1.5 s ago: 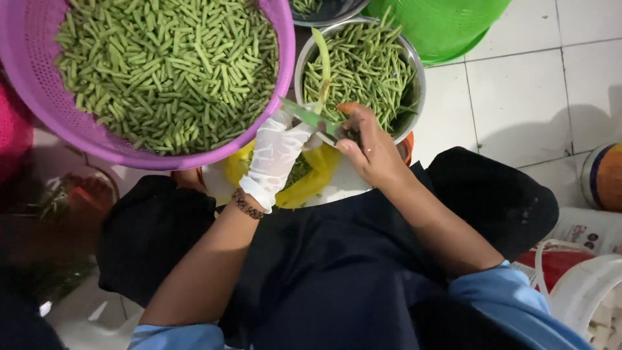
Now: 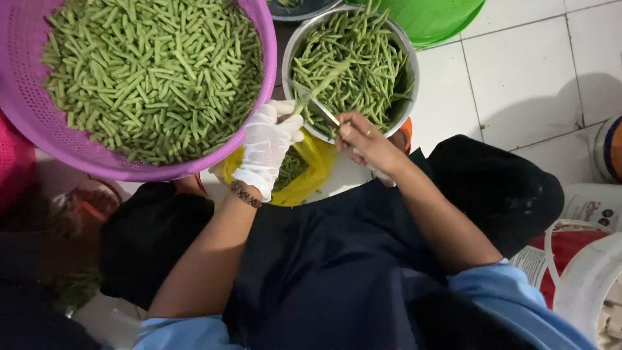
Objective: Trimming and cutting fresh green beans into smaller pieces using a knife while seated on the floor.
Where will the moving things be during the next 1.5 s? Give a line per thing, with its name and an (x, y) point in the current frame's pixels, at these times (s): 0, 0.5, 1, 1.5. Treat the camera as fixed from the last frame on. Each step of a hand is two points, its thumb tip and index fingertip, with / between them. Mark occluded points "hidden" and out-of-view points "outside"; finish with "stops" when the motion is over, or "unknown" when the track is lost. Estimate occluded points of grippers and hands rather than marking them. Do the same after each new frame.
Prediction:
kitchen knife: (339, 127) (371, 118) (346, 159) (342, 112)
long green bean: (317, 89) (302, 92) (288, 106) (304, 101)
left hand: (300, 118)/(293, 108) (289, 120)/(282, 108) (292, 125)/(287, 119) (296, 132)/(291, 126)
right hand: (345, 125)/(340, 121) (369, 104)/(364, 100) (344, 143)/(339, 146) (346, 120)/(337, 119)

